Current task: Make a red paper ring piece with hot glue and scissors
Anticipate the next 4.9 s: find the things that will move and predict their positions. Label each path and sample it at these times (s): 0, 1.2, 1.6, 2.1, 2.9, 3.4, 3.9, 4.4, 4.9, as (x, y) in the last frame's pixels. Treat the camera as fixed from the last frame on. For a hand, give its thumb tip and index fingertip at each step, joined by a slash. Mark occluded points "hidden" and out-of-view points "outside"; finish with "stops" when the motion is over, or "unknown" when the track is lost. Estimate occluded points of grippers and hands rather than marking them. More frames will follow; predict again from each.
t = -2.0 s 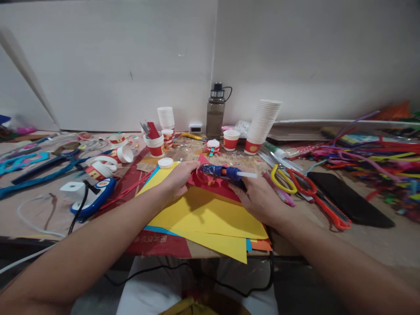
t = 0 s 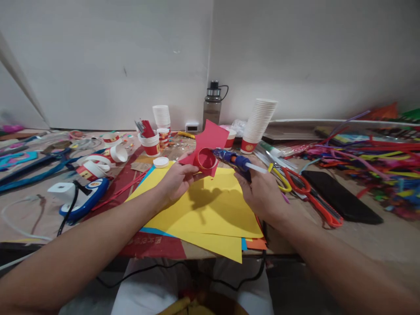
red paper sheet with glued cup ring: (207, 155) (199, 161) (196, 155) (198, 158) (195, 157) (199, 160) (193, 160) (189, 160) (184, 156)
blue hot glue gun: (236, 160) (222, 174) (225, 170) (225, 172) (224, 172) (225, 171) (230, 164) (237, 153) (233, 155)
left hand: (200, 169)/(200, 150) (194, 155)/(200, 157) (191, 150)/(194, 156) (192, 152)/(193, 157) (190, 151)/(191, 158) (194, 152)/(196, 157) unknown
right hand: (238, 173)/(233, 156) (235, 184)/(223, 169) (237, 180)/(228, 167) (227, 184)/(225, 179) (232, 180)/(226, 170) (227, 183)/(226, 181) (230, 176)/(228, 168) (235, 165)/(236, 163) (233, 161)/(236, 166)

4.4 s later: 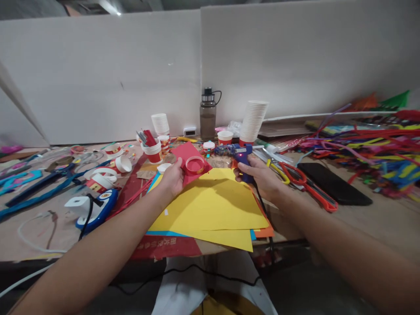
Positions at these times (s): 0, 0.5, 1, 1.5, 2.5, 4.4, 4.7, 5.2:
red paper sheet with glued cup ring: (192, 164) (186, 160) (191, 164) (199, 165) (209, 159) (194, 154) (192, 151) (184, 143)
yellow-handled scissors: (275, 168) (275, 168) (275, 168) (275, 168) (275, 168) (277, 166) (297, 164) (236, 157)
left hand: (183, 157)/(191, 156) (177, 155)/(181, 153) (182, 157)/(185, 157) (191, 155)/(197, 157) (191, 155)/(199, 159) (199, 168)/(193, 165) (198, 166)/(191, 160) (190, 157)/(184, 151)
right hand: (237, 164)/(237, 162) (233, 161)/(236, 166) (235, 159)/(243, 163) (210, 161)/(214, 171) (217, 156)/(220, 160) (286, 171)/(285, 161) (287, 169)/(286, 157) (221, 158)/(221, 153)

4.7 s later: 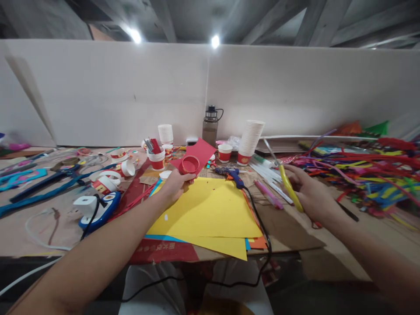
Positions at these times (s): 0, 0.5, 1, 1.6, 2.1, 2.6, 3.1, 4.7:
red paper sheet with glued cup ring: (194, 161) (187, 153) (192, 153) (192, 154) (192, 154) (194, 153) (191, 159) (195, 163)
yellow-handled scissors: (286, 179) (233, 170) (225, 182) (224, 182) (224, 183) (225, 183) (222, 187) hidden
left hand: (198, 175)/(192, 170) (191, 167)/(186, 160) (198, 169)/(192, 155) (200, 169)/(193, 155) (200, 170)/(193, 156) (194, 165)/(193, 157) (189, 164)/(186, 159) (192, 165)/(189, 161)
right hand: (279, 184)/(278, 172) (220, 169)/(220, 165) (212, 182)/(212, 183) (212, 183)/(214, 186) unknown

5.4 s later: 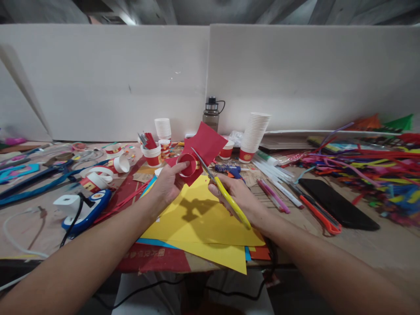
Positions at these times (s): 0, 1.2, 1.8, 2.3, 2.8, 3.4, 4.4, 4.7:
left hand: (190, 162)/(186, 153) (188, 162)/(186, 152) (190, 162)/(187, 156) (194, 164)/(192, 158) stops

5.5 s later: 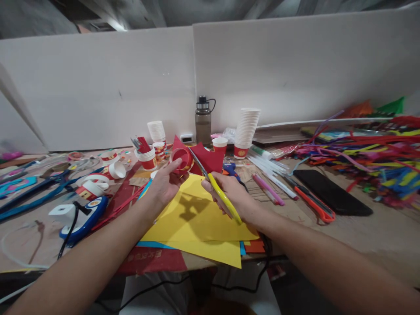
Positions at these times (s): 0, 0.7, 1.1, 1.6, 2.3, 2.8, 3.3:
left hand: (182, 159)/(178, 158) (187, 163)/(181, 159) (186, 164)/(179, 159) (185, 164)/(180, 157) (188, 166)/(184, 158) stops

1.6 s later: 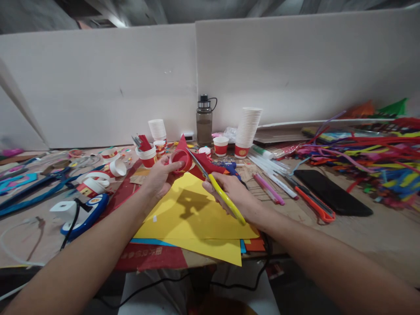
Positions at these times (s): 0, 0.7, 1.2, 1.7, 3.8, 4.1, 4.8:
red paper sheet with glued cup ring: (184, 159) (186, 163) (187, 162) (187, 162) (192, 149) (189, 155) (190, 157)
yellow-handled scissors: (217, 186) (216, 185) (217, 186) (217, 185) (225, 175) (221, 181) (221, 180)
left hand: (186, 162)/(181, 155) (189, 165)/(185, 156) (190, 165)/(187, 156) (189, 165)/(184, 155) (192, 144)/(188, 143) (193, 155)/(187, 150) (195, 158)/(191, 152)
right hand: (201, 185)/(213, 192) (201, 186)/(214, 192) (202, 185)/(214, 192) (201, 187)/(213, 191) (211, 172)/(218, 180) (204, 181)/(213, 184) unknown

